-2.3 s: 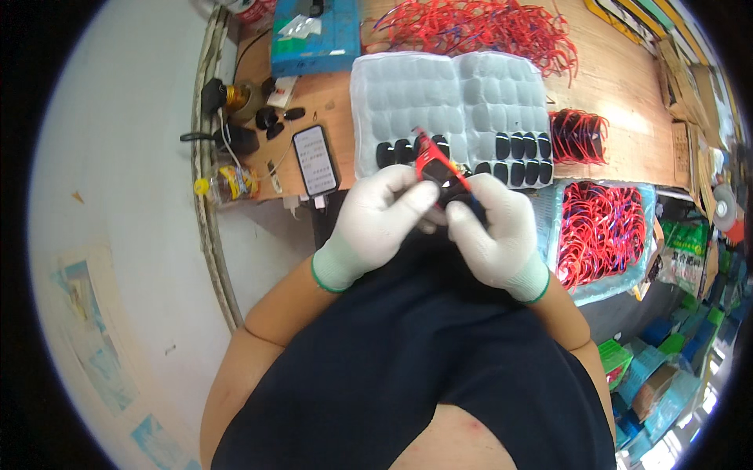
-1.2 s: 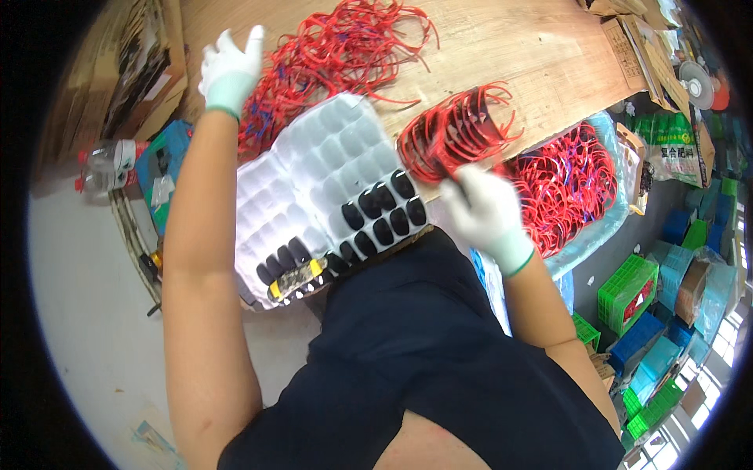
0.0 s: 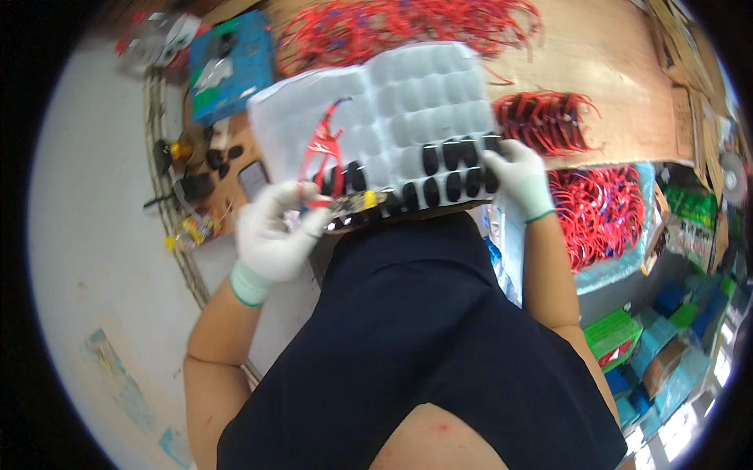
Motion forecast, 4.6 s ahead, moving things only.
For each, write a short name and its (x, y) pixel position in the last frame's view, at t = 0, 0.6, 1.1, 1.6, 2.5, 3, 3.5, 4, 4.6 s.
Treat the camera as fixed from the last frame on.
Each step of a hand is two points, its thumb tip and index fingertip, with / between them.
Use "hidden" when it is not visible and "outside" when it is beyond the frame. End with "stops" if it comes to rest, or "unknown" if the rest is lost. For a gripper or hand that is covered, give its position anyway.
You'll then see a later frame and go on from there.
red and blue sunglasses frame: (322, 164) (319, 231) (357, 258) (427, 240) (359, 276) (359, 284) (371, 296) (403, 204) (402, 213)
dark sunglass lens: (492, 146) (320, 272) (348, 287) (429, 270) hidden hidden hidden (408, 245) hidden
dark sunglass lens: (304, 192) (304, 192) (304, 192) (304, 192) (304, 192) (304, 192) (304, 192) (302, 185) (382, 208)
left hand: (321, 211)/(311, 190) (324, 257)/(329, 245) (345, 293)/(359, 284) (408, 272)/(407, 276) (351, 314)/(351, 286) (338, 312)/(341, 279) (339, 311)/(357, 300) (302, 183)/(291, 190) (356, 206)/(374, 200)
right hand: (486, 154)/(495, 149) (366, 265)/(345, 249) (376, 266)/(364, 257) (446, 242)/(434, 250) (363, 299)/(366, 298) (347, 305)/(353, 302) (364, 309)/(352, 279) (436, 256)/(406, 220) (400, 243)/(397, 236)

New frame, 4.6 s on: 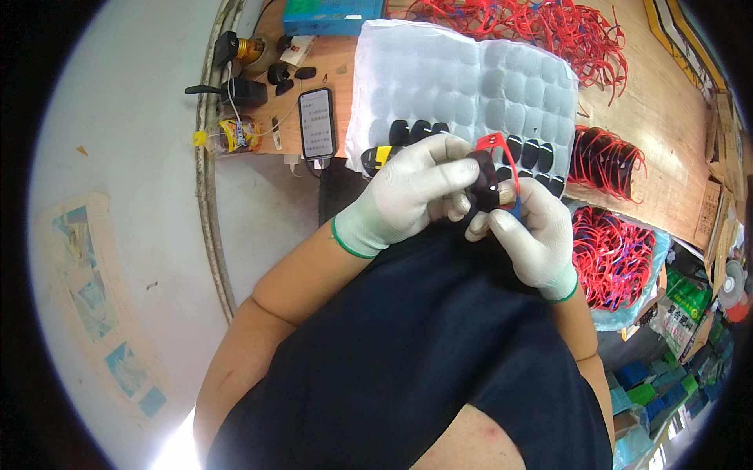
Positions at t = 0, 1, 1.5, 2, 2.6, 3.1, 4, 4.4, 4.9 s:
red and blue sunglasses frame: (504, 182) (457, 153) (451, 181) (454, 195) (455, 205) (471, 189) (452, 170) (434, 179) (417, 194)
dark sunglass lens: (481, 172) (450, 158) (444, 187) (453, 200) (447, 208) (468, 197) (451, 171) (436, 189) (413, 205)
left hand: (466, 158)/(478, 161) (431, 133)/(444, 147) (433, 161)/(449, 174) (439, 188)/(444, 199) (442, 184)/(452, 197) (464, 178)/(465, 187) (435, 167)/(446, 179) (419, 190)/(422, 195) (405, 220)/(424, 195)
right hand: (491, 211)/(489, 203) (462, 182)/(454, 183) (449, 207)/(462, 223) (454, 228)/(447, 220) (448, 224)/(455, 243) (470, 220)/(472, 224) (460, 194)/(443, 200) (446, 196)/(429, 202) (422, 215)/(419, 204)

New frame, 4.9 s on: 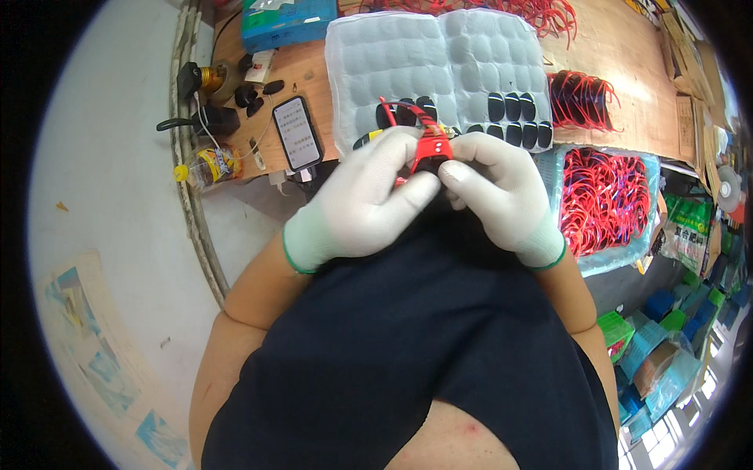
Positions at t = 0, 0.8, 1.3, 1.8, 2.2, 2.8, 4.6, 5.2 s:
red and blue sunglasses frame: (432, 153) (454, 160) (456, 123) (468, 125) (460, 121) (442, 138) (422, 129) (431, 176)
dark sunglass lens: (429, 167) (452, 170) (455, 125) (464, 121) (454, 120) (441, 140) (421, 136) (426, 187)
left hand: (428, 180)/(439, 153) (445, 196)/(446, 163) (435, 114)/(452, 127) (459, 140)/(459, 150) (447, 148)/(445, 163) (432, 163)/(427, 171) (411, 150)/(432, 131) (418, 212)/(430, 187)
right hand: (443, 171)/(435, 164) (462, 169)/(460, 191) (465, 159)/(454, 131) (473, 154)/(467, 146) (464, 164)/(467, 147) (458, 171)/(446, 170) (450, 175)/(456, 148) (453, 182)/(467, 151)

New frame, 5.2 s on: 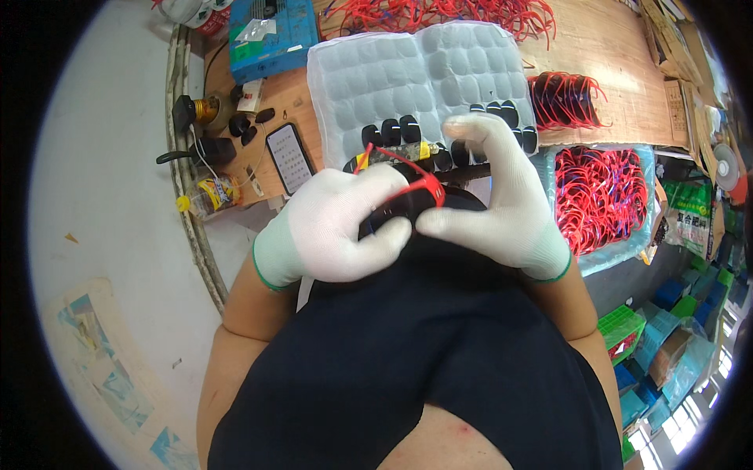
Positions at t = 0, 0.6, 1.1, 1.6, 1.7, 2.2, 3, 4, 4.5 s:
red and blue sunglasses frame: (406, 197) (385, 141) (398, 136) (397, 140) (392, 143) (409, 154) (403, 151) (402, 146) (411, 140)
dark sunglass lens: hidden (419, 162) (421, 161) (429, 168) (427, 168) (439, 180) (432, 179) (431, 174) (436, 172)
dark sunglass lens: (402, 208) (371, 105) (397, 98) (390, 105) (385, 111) (404, 118) (395, 118) (395, 112) (410, 104)
left hand: (397, 232)/(406, 208) (412, 185)/(427, 163) (412, 182)/(403, 191) (403, 180)/(417, 192) (404, 177)/(415, 193) (417, 184)/(416, 202) (398, 170)/(417, 200) (399, 179)/(416, 194) (421, 191)/(410, 205)
right hand: (425, 202)/(438, 171) (434, 192)/(423, 163) (428, 195)/(441, 186) (435, 199)/(442, 189) (435, 197)/(439, 187) (439, 206)/(438, 178) (445, 205)/(436, 202) (447, 200)/(434, 202) (438, 205)/(443, 190)

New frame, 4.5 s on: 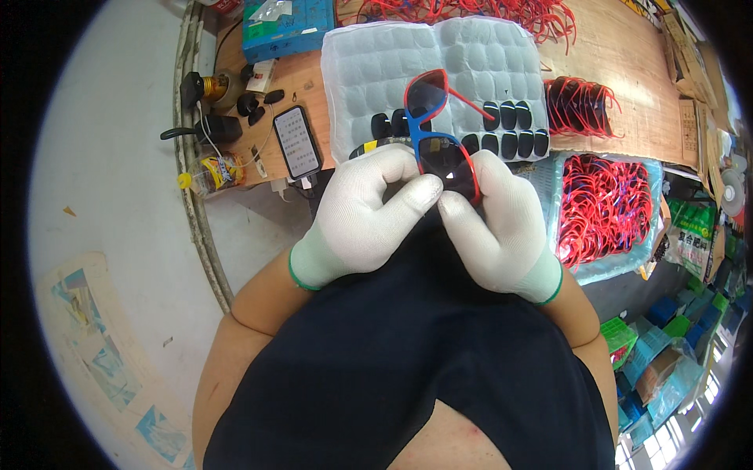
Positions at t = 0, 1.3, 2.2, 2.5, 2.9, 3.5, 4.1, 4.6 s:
red and blue sunglasses frame: (424, 132) (434, 147) (449, 136) (450, 140) (450, 134) (459, 229) (426, 239) (439, 219)
dark sunglass lens: (426, 94) (428, 103) (455, 97) (463, 110) (467, 109) hidden hidden hidden
left hand: (429, 185)/(417, 199) (442, 189)/(423, 194) (446, 200)/(457, 162) (433, 209)/(442, 172) (426, 197)/(440, 158) (433, 258)/(446, 238) (406, 257)/(418, 249) (425, 233)/(440, 224)
right hand: (446, 201)/(453, 186) (458, 198)/(461, 181) (463, 191)/(458, 191) (456, 189)/(450, 201) (449, 181)/(452, 209) (459, 254)/(461, 234) (437, 247)/(448, 245) (447, 226)/(464, 223)

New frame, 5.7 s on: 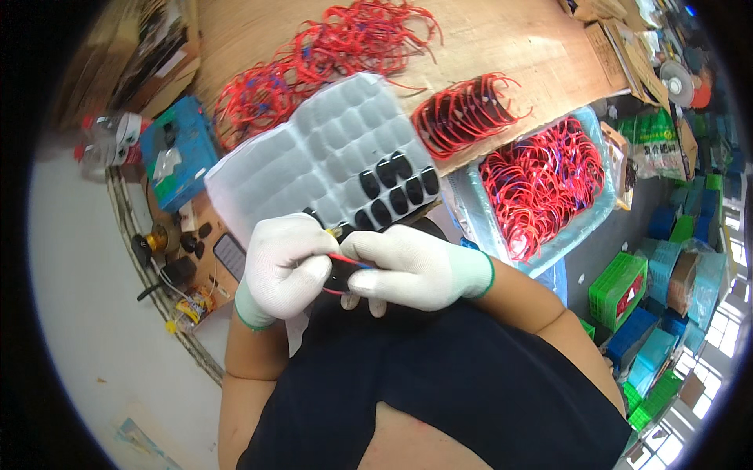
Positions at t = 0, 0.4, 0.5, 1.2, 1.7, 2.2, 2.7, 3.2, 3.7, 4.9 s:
red and blue sunglasses frame: (348, 270) (520, 81) (512, 81) (491, 96) (499, 96) stops
red and blue sunglasses frame: hidden hidden hidden hidden (249, 84) (264, 87) (214, 207) (232, 292) (278, 288) (344, 242)
dark sunglass lens: (402, 166) (402, 166) (402, 166) (402, 166) (402, 166) (402, 166) (399, 164) (333, 217) (323, 273) (353, 248)
left hand: (322, 264)/(333, 250) (248, 97)/(235, 100) (243, 100)/(229, 114) (228, 86)/(231, 100) (262, 79)/(234, 72) (257, 82)/(239, 79) (217, 212)/(205, 197) (219, 305)/(221, 284) (285, 288)/(246, 264) (356, 259)/(361, 254)
right hand: (357, 279)/(352, 277) (511, 93)/(509, 95) (510, 91)/(508, 93) (489, 96)/(487, 100) (452, 72)/(450, 62) (416, 135)/(413, 123) (401, 166)/(400, 148) (350, 212)/(326, 199) (317, 284)/(316, 248) (345, 217)/(347, 221)

